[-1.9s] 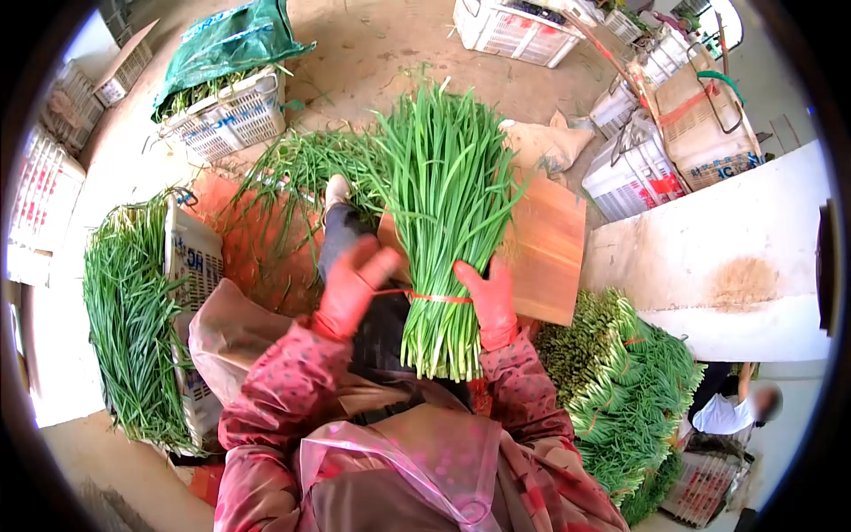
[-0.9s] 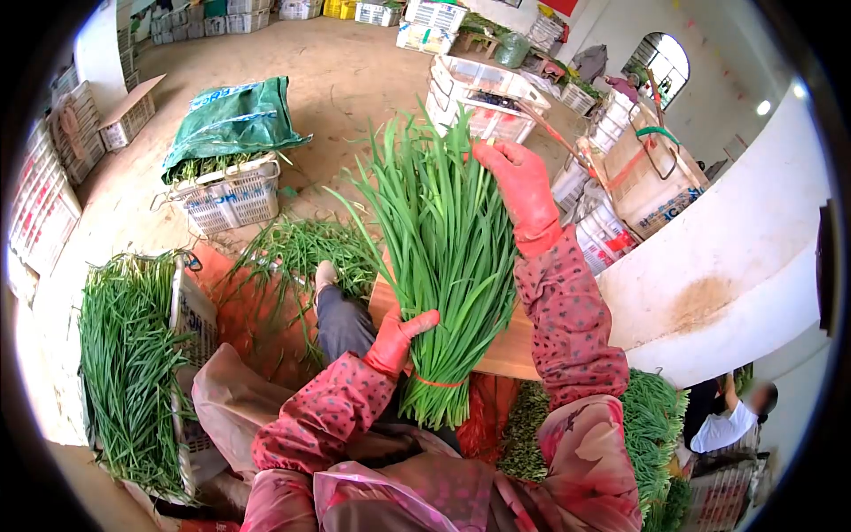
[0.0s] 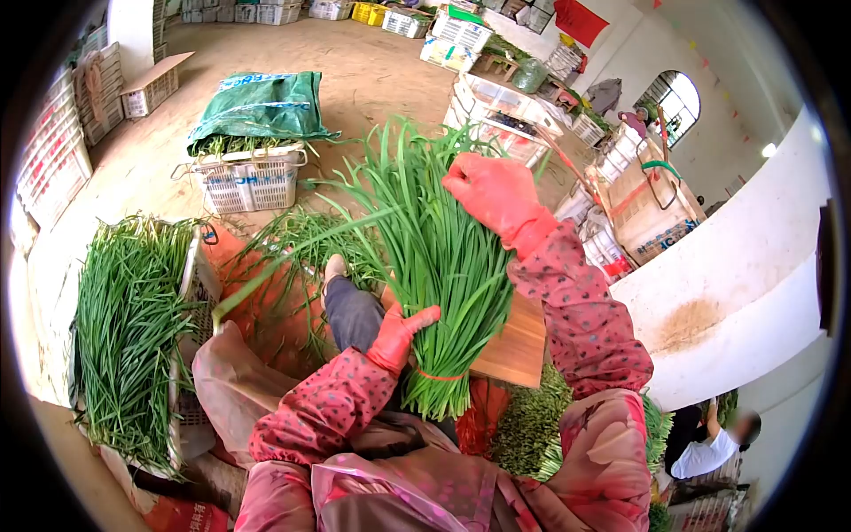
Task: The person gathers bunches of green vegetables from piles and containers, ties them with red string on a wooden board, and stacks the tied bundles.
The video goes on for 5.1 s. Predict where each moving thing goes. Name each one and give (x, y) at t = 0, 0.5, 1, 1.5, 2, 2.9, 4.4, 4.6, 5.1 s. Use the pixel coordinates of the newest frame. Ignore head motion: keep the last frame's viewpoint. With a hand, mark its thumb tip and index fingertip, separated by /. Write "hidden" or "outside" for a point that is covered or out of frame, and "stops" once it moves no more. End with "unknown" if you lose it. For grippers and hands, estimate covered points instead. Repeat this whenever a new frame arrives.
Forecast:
tied bundle of green chives: (445, 277) (452, 298) (398, 289) (421, 275) (395, 269) (350, 278) (369, 298) (363, 294) (352, 300)
left hand: (435, 313)/(429, 290) (437, 318)/(436, 300) (368, 282)/(393, 277) (394, 273)/(409, 268) (388, 282)/(400, 269) (311, 295)/(352, 292) (349, 328)/(369, 316) (344, 328)/(359, 316) (337, 323)/(354, 320)
right hand: (446, 183)/(458, 177) (355, 255)/(353, 242) (528, 232)/(521, 228) (437, 300)/(429, 292) (409, 334)/(439, 281) (469, 168)/(477, 166) (374, 308)/(377, 302) (357, 322)/(356, 305) (357, 270)/(369, 266)

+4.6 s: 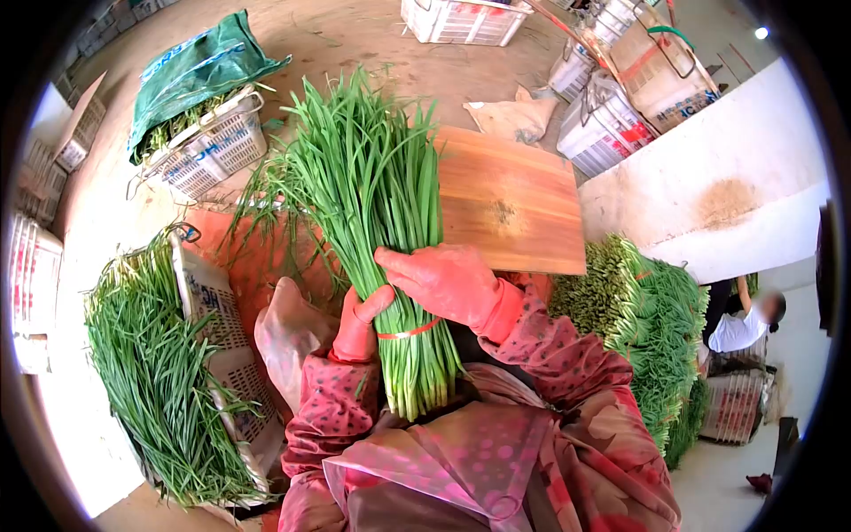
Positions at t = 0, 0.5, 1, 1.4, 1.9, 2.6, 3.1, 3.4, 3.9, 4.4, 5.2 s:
tied bundle of green chives: (388, 239) (377, 250) (389, 251) (398, 253) (404, 252) (415, 251) (422, 246) (555, 202) (588, 270) (579, 232) (568, 280)
left hand: (383, 294)/(391, 264) (370, 286)/(386, 270) (384, 289)/(393, 272) (392, 288)/(402, 273) (403, 292)/(408, 270) (396, 290)/(410, 274) (387, 254)/(416, 244) (539, 231)/(509, 207) (599, 234)/(606, 250) (558, 223)/(588, 259) (571, 245)/(557, 220)
right hand: (396, 280)/(386, 259) (378, 222)/(390, 211) (398, 193)/(401, 191) (406, 212)/(415, 195) (407, 206)/(408, 186) (466, 99)/(455, 109) (440, 262)/(420, 238) (576, 254)/(547, 218) (631, 286)/(646, 253) (603, 280)/(629, 209) (567, 329)/(549, 279)

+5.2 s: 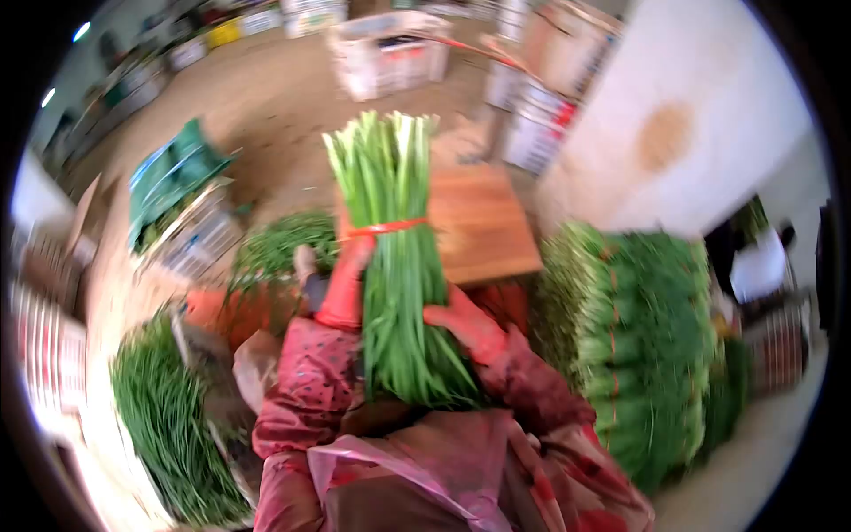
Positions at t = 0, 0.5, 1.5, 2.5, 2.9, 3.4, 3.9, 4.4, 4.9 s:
tied bundle of green chives: (399, 266) (665, 319) (684, 348) hidden hidden hidden hidden hidden hidden
piece of red string: hidden hidden hidden hidden hidden hidden hidden (478, 333) (425, 269)
left hand: (351, 234)/(366, 219) (564, 313)/(557, 276) (489, 221)/(481, 210) (420, 404)/(446, 383) (313, 301)/(312, 279) (244, 379)/(228, 369) (242, 401)/(228, 389) (245, 397)/(235, 384) (245, 409)/(232, 397)
right hand: (419, 311)/(408, 272) (688, 322)/(691, 309) (658, 360)/(674, 366) (480, 320)/(480, 311) (503, 336)/(505, 342) (469, 333)/(473, 336) (468, 338)/(476, 336) (475, 330)/(473, 334) (427, 242)/(422, 234)

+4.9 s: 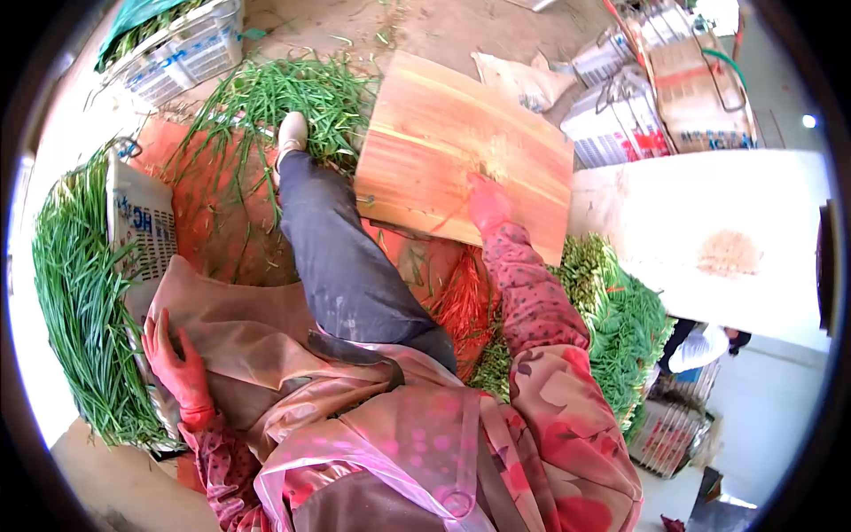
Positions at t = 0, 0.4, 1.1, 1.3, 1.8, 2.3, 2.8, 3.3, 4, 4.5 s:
loose bunch of green chives: hidden hidden (71, 440) (71, 440) (68, 450) (65, 441) (75, 450) (79, 377) (87, 374) (46, 268)
left hand: (176, 330)/(161, 309) (168, 339)/(149, 319) (114, 433)/(94, 449) (112, 417)/(98, 424) (108, 433)/(87, 423) (113, 420)/(111, 424) (106, 422)/(115, 426) (131, 405)/(119, 403) (96, 375)/(100, 325) (162, 292)/(151, 248)
right hand: (473, 188)/(471, 174) (467, 198)/(472, 187) (335, 154)/(343, 143) (232, 191)/(224, 164) (109, 413)/(125, 408) (97, 409)/(112, 410) (100, 404)/(115, 405) (119, 354)/(129, 360) (203, 397)/(187, 363) (129, 298)/(107, 243)

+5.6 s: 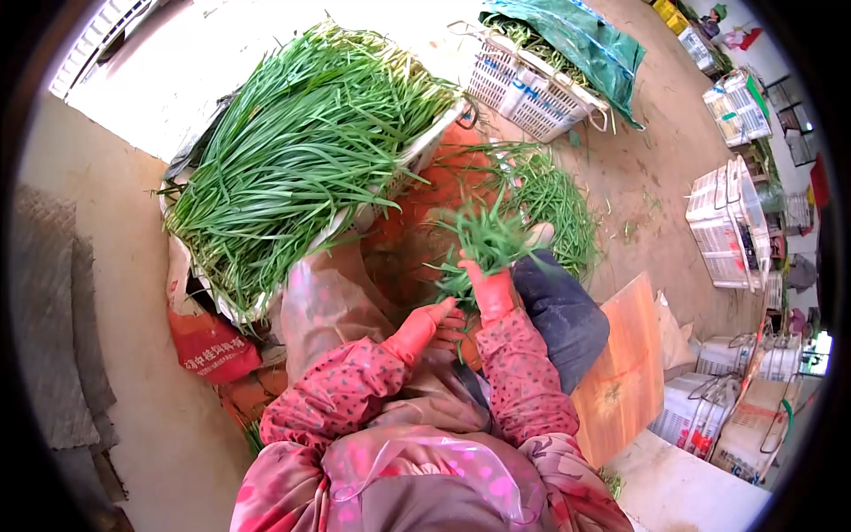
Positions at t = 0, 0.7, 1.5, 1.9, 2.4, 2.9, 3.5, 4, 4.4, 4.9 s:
loose bunch of green chives: (485, 253) (438, 333) (354, 395) (367, 402) (368, 427) (364, 428) (364, 387) (353, 390) (356, 390) (360, 379)
left hand: (451, 297)/(460, 316) (442, 361)/(444, 371) (332, 471)/(347, 448) (341, 469)/(349, 443) (338, 463)/(345, 432) (321, 449)/(335, 413) (326, 462)/(336, 436) (332, 461)/(339, 431) (332, 461)/(339, 434) (336, 431)/(336, 417)
right hand: (466, 257)/(468, 248) (453, 417)/(436, 392) (414, 345)/(430, 312) (466, 287)/(477, 269) (470, 289)/(478, 289) (384, 387)/(384, 390) (448, 318)/(447, 333) (395, 360)/(419, 340) (445, 322)/(453, 311) (466, 269)/(477, 268)

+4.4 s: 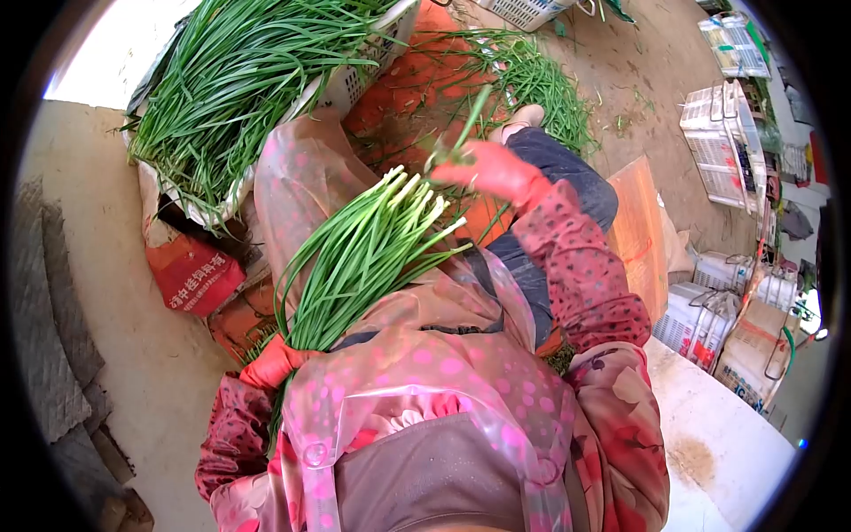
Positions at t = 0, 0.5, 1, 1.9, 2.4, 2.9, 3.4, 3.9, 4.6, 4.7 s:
loose bunch of green chives: (343, 273) (346, 256) (314, 237) (308, 233) (316, 234) (328, 243) (326, 246) (336, 241) (331, 255) (332, 252)
left hand: (325, 364)/(330, 330) (324, 322)/(324, 307) (296, 323)/(294, 300) (287, 305)/(295, 301) (286, 303)/(293, 293) (293, 299)/(293, 287) (290, 303)/(290, 293) (298, 301)/(296, 287) (297, 315)/(294, 302) (298, 311)/(297, 296)
right hand: (438, 178)/(445, 172) (455, 134)/(468, 136) (403, 142)/(414, 138) (395, 182)/(389, 188) (376, 194)/(369, 190) (498, 155)/(491, 162) (399, 180)/(400, 168) (426, 200)/(421, 194) (476, 117)/(479, 119) (501, 147)/(509, 140)

